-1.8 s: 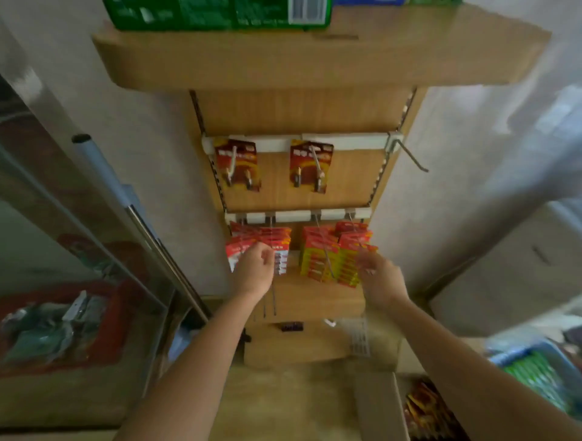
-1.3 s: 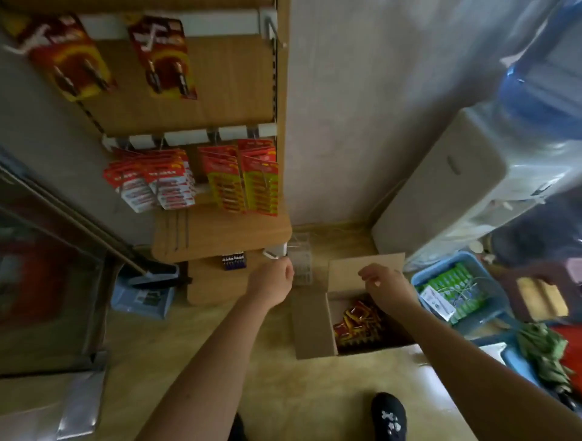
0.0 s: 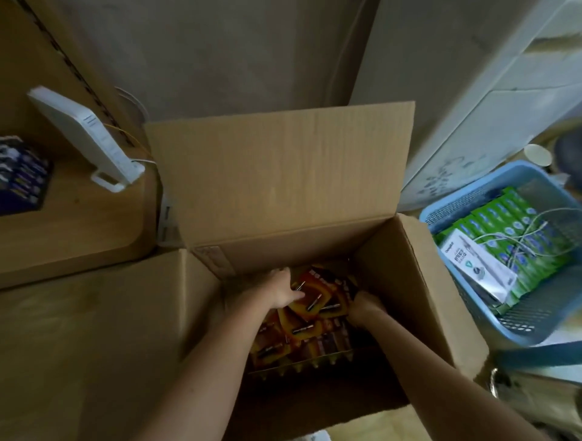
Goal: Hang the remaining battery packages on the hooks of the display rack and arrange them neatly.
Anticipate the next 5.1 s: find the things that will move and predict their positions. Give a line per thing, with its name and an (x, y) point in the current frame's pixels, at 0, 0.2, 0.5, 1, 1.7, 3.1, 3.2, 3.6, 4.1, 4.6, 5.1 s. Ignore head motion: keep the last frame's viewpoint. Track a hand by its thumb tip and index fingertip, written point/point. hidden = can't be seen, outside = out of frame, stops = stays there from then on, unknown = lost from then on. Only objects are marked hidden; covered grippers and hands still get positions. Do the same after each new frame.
red two-battery pack: (310, 295) (314, 289) (313, 291) (298, 291) hidden hidden hidden hidden hidden hidden hidden
red two-battery pack: (336, 298) (338, 295) (340, 297) (335, 278) hidden hidden hidden hidden hidden hidden hidden
left hand: (305, 290)/(286, 263) (312, 304)/(288, 270) (314, 308)/(289, 269) (297, 306)/(291, 288) unknown
right hand: (345, 302)/(349, 304) (343, 298)/(347, 302) (341, 302)/(348, 304) (331, 285)/(343, 285) unknown

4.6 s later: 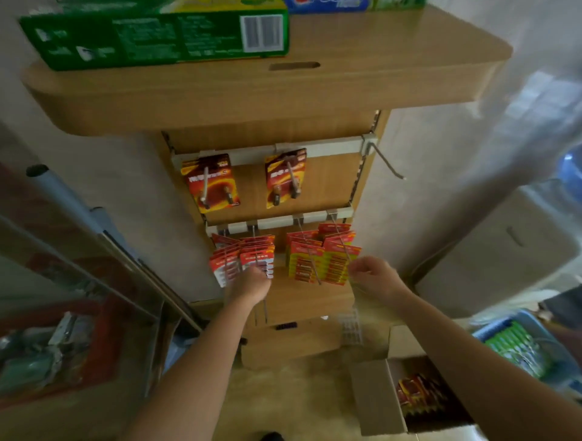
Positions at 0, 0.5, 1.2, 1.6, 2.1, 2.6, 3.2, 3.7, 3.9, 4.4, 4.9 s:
red two-battery pack: hidden hidden (433, 395) (433, 395) (422, 382) (448, 376) (515, 347) (424, 328) (359, 294) (303, 220) (299, 203)
long green and red battery card: (423, 409) (423, 409) (423, 409) (423, 409) (427, 407) (431, 397) (440, 377) (351, 390) (300, 369) (264, 311) (282, 303)
left hand: (266, 277)/(269, 287) (438, 369)/(441, 373) (432, 389)/(434, 387) (411, 383)/(409, 382) (426, 411)/(417, 402) (424, 397)/(423, 396) (435, 390)/(440, 382) (363, 405)/(352, 390) (316, 384)/(297, 368) (262, 327)/(262, 314) (279, 314)/(279, 304)
right hand: (350, 271)/(346, 269) (515, 368)/(506, 366) (469, 399)/(462, 397) (435, 388)/(434, 386) (419, 385)/(423, 379) (442, 369)/(445, 370) (499, 331)/(497, 335) (434, 305)/(419, 304) (374, 274)/(366, 277) (316, 200)/(315, 201) (310, 185)/(312, 185)

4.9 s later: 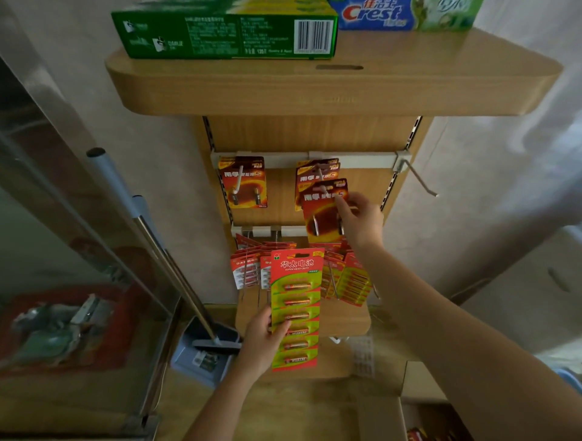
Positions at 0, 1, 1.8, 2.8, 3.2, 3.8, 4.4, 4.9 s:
red two-battery pack: (325, 211) (312, 186) stops
long green and red battery card: (296, 309) (337, 346) (328, 308) (323, 281) stops
red two-battery pack: hidden hidden hidden hidden outside outside outside (443, 429)
red two-battery pack: hidden hidden hidden hidden hidden outside outside (475, 427)
left hand: (291, 319)/(293, 308) (331, 356)/(330, 345) (317, 314)/(319, 315) (382, 385)/(385, 389) outside outside/(424, 436) (416, 435)/(416, 438) (438, 426)/(435, 426)
right hand: (338, 192)/(340, 194) (345, 316)/(343, 321) (338, 287)/(335, 291) (414, 399)/(406, 388) outside outside outside/(437, 440) (479, 423)/(476, 419)

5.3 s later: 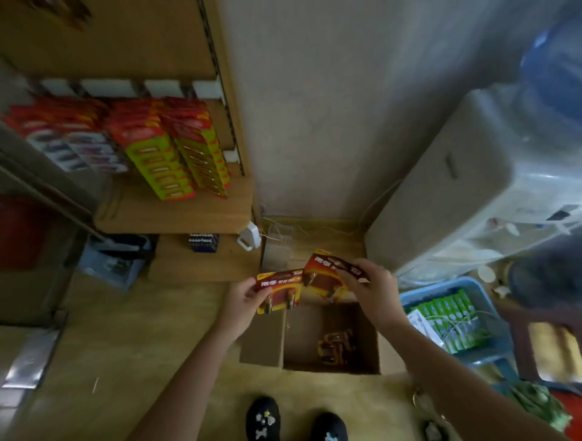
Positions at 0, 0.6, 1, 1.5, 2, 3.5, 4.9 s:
red two-battery pack: (279, 290) outside outside outside outside outside outside
red two-battery pack: (329, 275) (15, 224) outside outside outside outside outside
left hand: (270, 287)/(273, 286) outside outside outside outside (45, 142)/(58, 151) (324, 324)/(324, 324)
right hand: (339, 269)/(339, 263) (13, 192)/(32, 188) outside outside outside (127, 131)/(132, 125) (340, 345)/(343, 342)

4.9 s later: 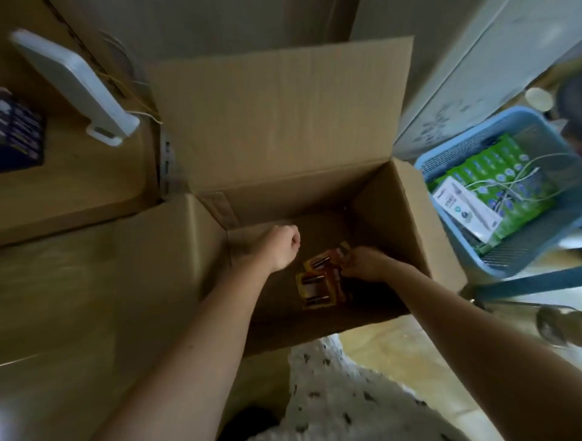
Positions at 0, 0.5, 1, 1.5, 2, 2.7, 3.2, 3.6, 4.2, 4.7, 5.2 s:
red two-battery pack: (318, 289) (318, 289) (318, 289) (333, 269) (314, 267) hidden hidden hidden hidden hidden hidden
red two-battery pack: (327, 260) (323, 261) (331, 265) (368, 241) (364, 236) hidden hidden hidden hidden hidden hidden
left hand: (298, 242)/(300, 242) (294, 261)/(294, 255) (306, 260)/(309, 253) (326, 265)/(320, 250) (315, 275)/(309, 254) unknown
right hand: (337, 270)/(342, 265) (325, 287)/(325, 262) (349, 265)/(342, 257) (370, 232)/(364, 220) (365, 221)/(362, 213) unknown

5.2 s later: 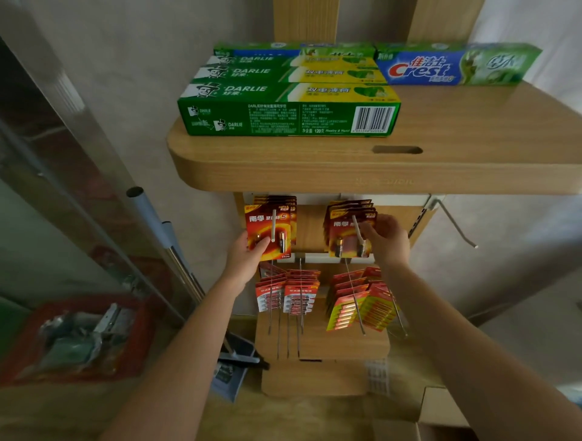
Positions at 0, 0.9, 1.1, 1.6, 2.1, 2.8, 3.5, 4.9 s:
left hand: (271, 237)/(267, 228) (243, 205)/(266, 206) (247, 200)/(270, 200) (243, 214)/(263, 213) (309, 249)/(309, 244) (330, 199)/(340, 204) (251, 309)/(257, 314) (267, 274)/(269, 276)
right hand: (362, 221)/(370, 218) (298, 205)/(297, 203) (300, 203)/(282, 206) (302, 200)/(301, 201) (372, 271)/(361, 273) (393, 194)/(356, 202) (330, 305)/(319, 306) (280, 262)/(282, 262)

